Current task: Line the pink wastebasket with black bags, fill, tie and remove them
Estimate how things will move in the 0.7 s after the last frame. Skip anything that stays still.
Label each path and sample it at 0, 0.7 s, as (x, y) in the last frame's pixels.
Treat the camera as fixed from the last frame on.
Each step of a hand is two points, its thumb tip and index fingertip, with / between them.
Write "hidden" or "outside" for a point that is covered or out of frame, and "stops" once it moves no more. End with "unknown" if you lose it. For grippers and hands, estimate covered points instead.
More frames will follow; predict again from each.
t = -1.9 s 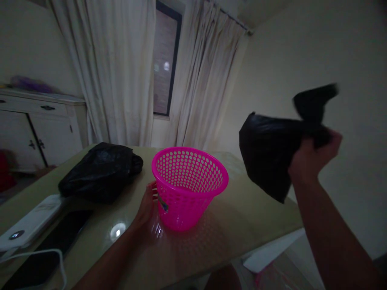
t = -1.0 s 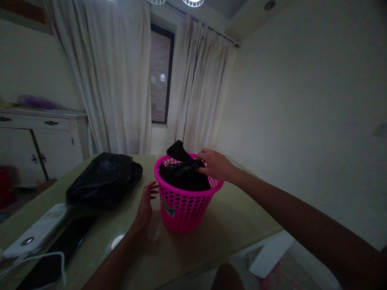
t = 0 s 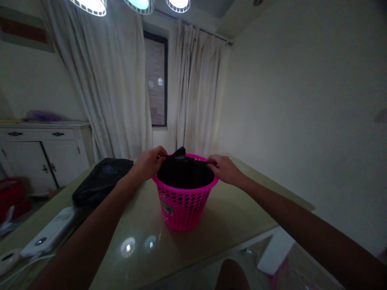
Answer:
left hand: (168, 158)/(169, 158) (188, 162)/(184, 162)
right hand: (208, 166)/(205, 167) (195, 174)/(192, 164)

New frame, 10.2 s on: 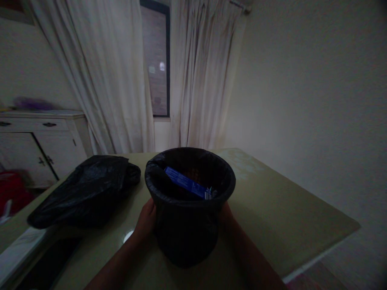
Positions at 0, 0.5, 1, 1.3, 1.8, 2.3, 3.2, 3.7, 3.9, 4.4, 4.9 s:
black plastic bag: (188, 209) (188, 209) (182, 211) (182, 202) (200, 209) (195, 204) (188, 190) (211, 170) (215, 185) (202, 190) (192, 173)
pink perforated wastebasket: (188, 211) (188, 211) (187, 223) outside stops
left hand: (163, 198)/(166, 198) (163, 198)/(166, 197) (155, 191)/(154, 185) (140, 199)/(138, 182) (200, 209)/(187, 217) (203, 213)/(192, 223) (222, 219)/(216, 222) (211, 229)/(210, 207) (166, 224)/(159, 185) (106, 170)/(111, 151) unknown

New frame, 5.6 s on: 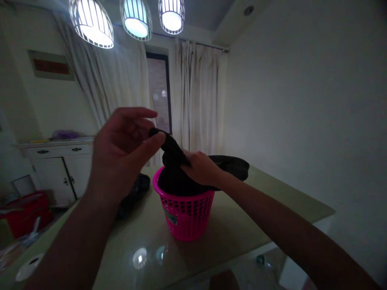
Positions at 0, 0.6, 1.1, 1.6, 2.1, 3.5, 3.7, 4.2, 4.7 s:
black plastic bag: (187, 175) (180, 174) (183, 174) (186, 172) (187, 180) (178, 182) (178, 185) (171, 179) (220, 124)
left hand: (164, 137)/(152, 115) (159, 136)/(160, 146) (161, 149)/(159, 148) (142, 137)/(159, 146) (190, 164)/(188, 157) (161, 164)/(159, 171) (153, 169)/(152, 174) (190, 201)/(187, 203) (135, 186)/(133, 183)
right hand: (179, 166)/(174, 158) (218, 180)/(211, 172) (222, 155)/(219, 150) (219, 161)/(214, 146) (178, 172)/(179, 169) (207, 170)/(202, 172) (218, 177)/(213, 180) (173, 168)/(176, 173) (248, 104)/(245, 111)

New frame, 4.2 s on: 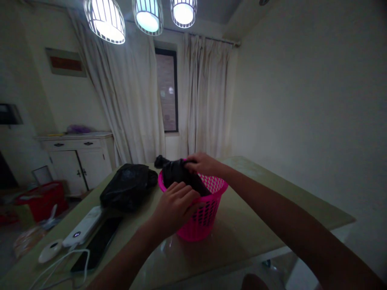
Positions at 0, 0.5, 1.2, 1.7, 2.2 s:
black plastic bag: (180, 176) (239, 121) (239, 198) stops
black plastic bag: (128, 187) (128, 187) (122, 167) (139, 115) (194, 169)
left hand: (202, 199)/(199, 201) (145, 181)/(143, 178) (104, 143)/(108, 145) (160, 113)/(169, 110) (161, 187)/(162, 179)
right hand: (184, 165)/(186, 170) (266, 100)/(262, 107) (231, 156)/(234, 160) (178, 139)/(188, 118) (232, 173)/(229, 163)

